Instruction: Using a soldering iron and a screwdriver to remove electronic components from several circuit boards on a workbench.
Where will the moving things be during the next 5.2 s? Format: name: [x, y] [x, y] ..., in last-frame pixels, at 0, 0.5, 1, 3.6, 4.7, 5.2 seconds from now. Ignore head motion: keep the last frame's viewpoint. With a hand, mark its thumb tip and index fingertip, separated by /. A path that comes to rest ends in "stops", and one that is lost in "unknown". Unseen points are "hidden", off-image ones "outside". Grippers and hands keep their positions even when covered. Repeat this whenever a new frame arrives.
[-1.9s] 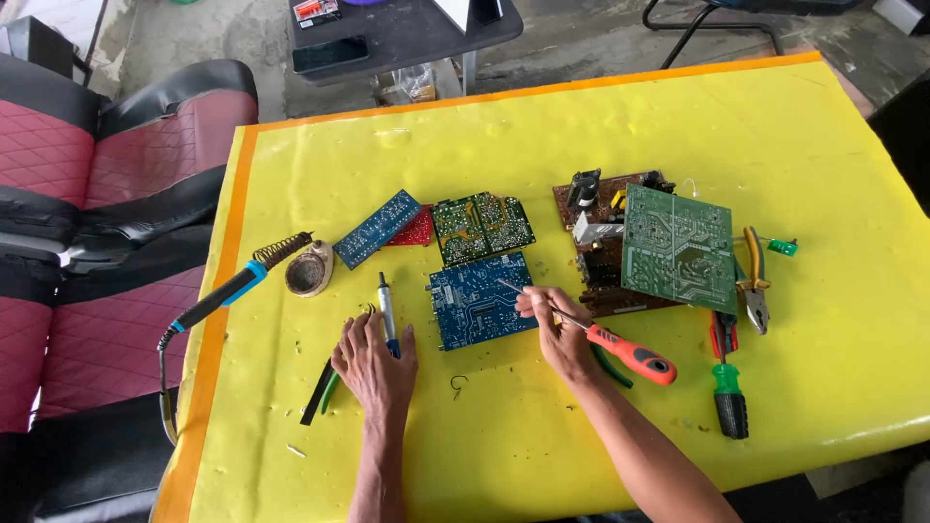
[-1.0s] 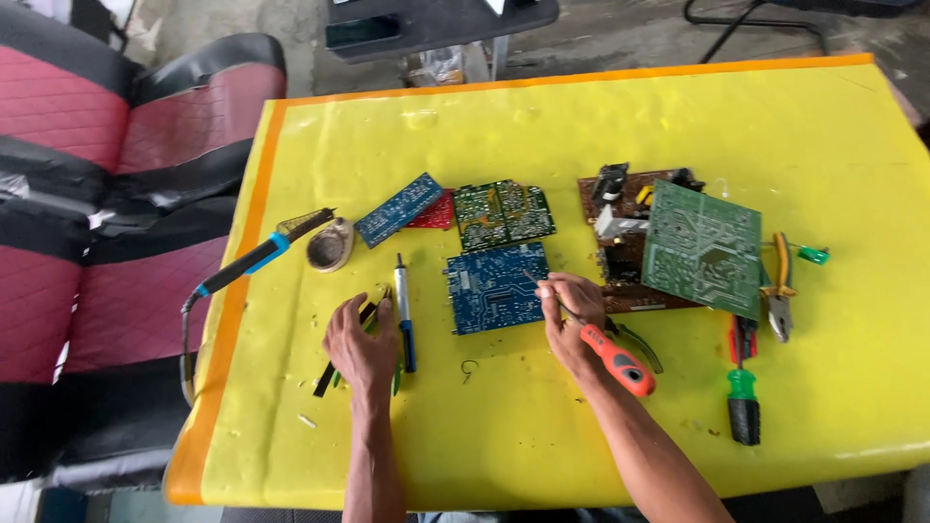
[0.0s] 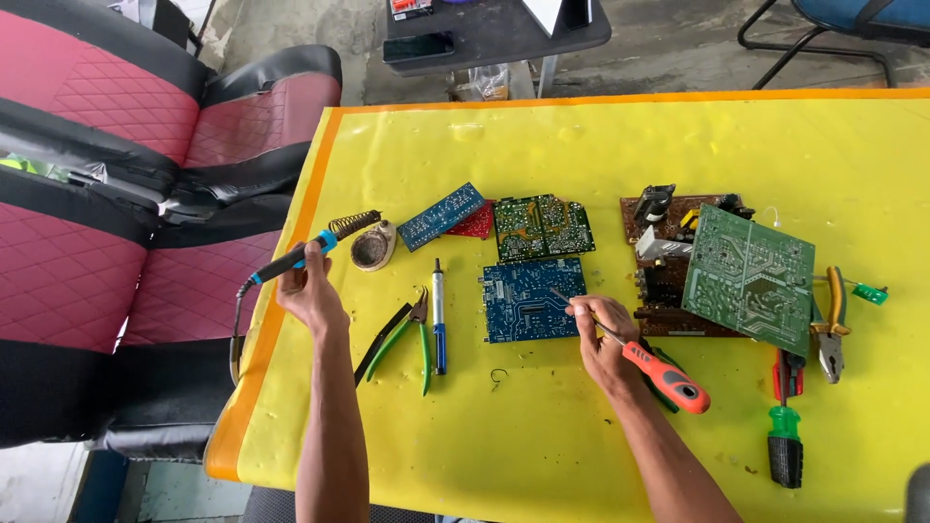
blue and black soldering iron: [302, 254] [257, 303] [341, 333] [392, 421] [483, 355] [491, 353]
left hand: [313, 244]/[304, 245] [259, 288]/[254, 287] [349, 325]/[343, 320] [416, 409]/[408, 396] [499, 348]/[485, 342] [509, 345]/[494, 339]

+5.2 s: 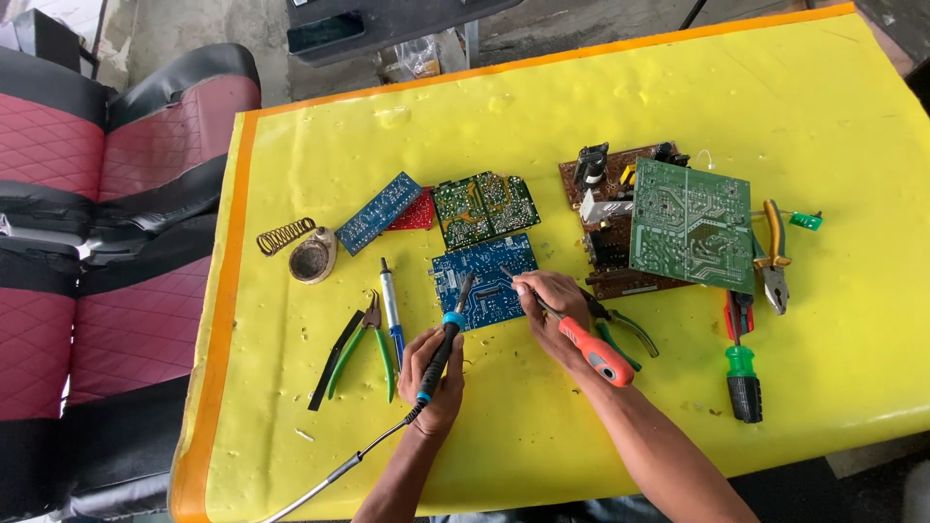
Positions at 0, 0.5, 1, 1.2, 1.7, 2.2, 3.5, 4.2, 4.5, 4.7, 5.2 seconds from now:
blue and black soldering iron: [442, 352] [442, 356] [408, 360] [408, 356] [409, 360] [412, 360] [420, 356] stops
orange-handled screwdriver: [570, 327] [571, 325] [574, 325] [576, 326] [578, 330] [586, 315] [577, 331] [567, 330] stops
left hand: [459, 339]/[442, 337] [455, 343]/[438, 346] [423, 345]/[410, 346] [422, 344]/[408, 343] [423, 343]/[410, 343] [425, 344]/[412, 344] [435, 341]/[420, 340] [437, 345]/[421, 341] [438, 346]/[426, 343] [431, 347]/[420, 342] [439, 350]/[423, 341]

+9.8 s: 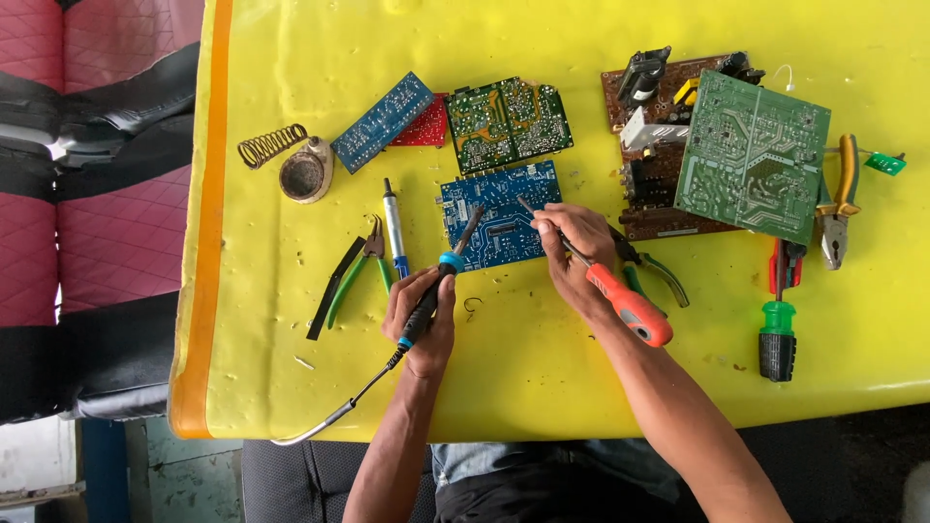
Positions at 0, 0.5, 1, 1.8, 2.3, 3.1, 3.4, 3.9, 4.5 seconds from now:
blue and black soldering iron: [432, 295] [430, 296] [431, 298] [424, 302] [418, 309] [417, 305] [417, 303] [420, 307] [427, 308]
left hand: [448, 277]/[436, 273] [448, 278]/[436, 275] [445, 281]/[433, 278] [433, 284]/[425, 283] [424, 290]/[419, 289] [422, 287]/[418, 288] [423, 286]/[417, 287] [426, 290]/[422, 291] [435, 291]/[430, 291]

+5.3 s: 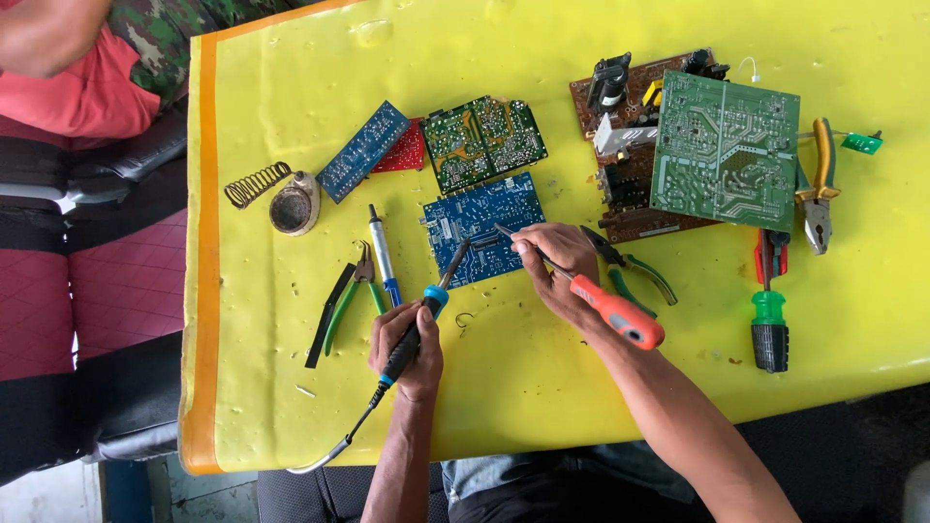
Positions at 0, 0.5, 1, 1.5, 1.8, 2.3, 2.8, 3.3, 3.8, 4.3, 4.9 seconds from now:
blue and black soldering iron: [416, 328] [415, 329] [415, 328] [411, 327] [410, 326] [412, 324] [411, 317] [404, 293] [411, 302] stops
left hand: [423, 310]/[419, 311] [423, 310]/[419, 311] [424, 309]/[419, 310] [416, 309]/[412, 310] [416, 308]/[410, 309] [418, 308]/[413, 309] [419, 298]/[414, 297] [413, 272]/[410, 273] [424, 281]/[418, 280] stops
right hand: [520, 242]/[515, 246] [527, 237]/[522, 241] [529, 236]/[520, 237] [528, 235]/[520, 234] [528, 235]/[521, 234] [525, 237]/[519, 234] [521, 237]/[517, 234] [521, 234]/[512, 230] [519, 235]/[513, 227] [531, 228]/[523, 223] [532, 229]/[524, 226]

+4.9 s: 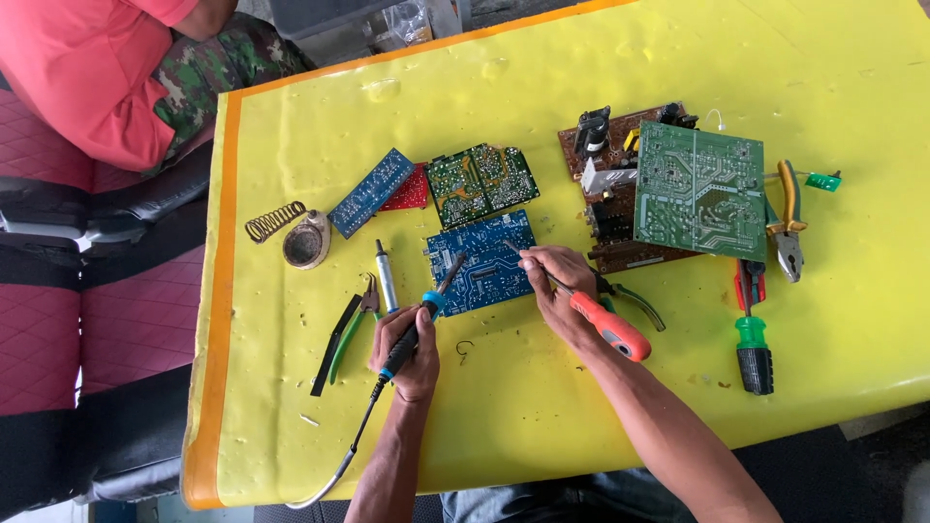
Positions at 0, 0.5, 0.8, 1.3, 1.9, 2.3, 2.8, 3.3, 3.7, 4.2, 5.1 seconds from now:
blue and black soldering iron: [414, 331] [417, 332] [420, 330] [421, 331] [426, 329] [425, 331] [422, 328] [418, 330] [411, 332] [398, 342] [386, 341]
left hand: [422, 312]/[417, 312] [426, 311]/[423, 312] [431, 310]/[426, 310] [433, 314]/[428, 310] [440, 312]/[431, 309] [440, 313]/[432, 312] [436, 311]/[427, 309] [429, 311]/[424, 310] [419, 313]/[415, 314] [402, 321]/[405, 324] [387, 322]/[392, 327]

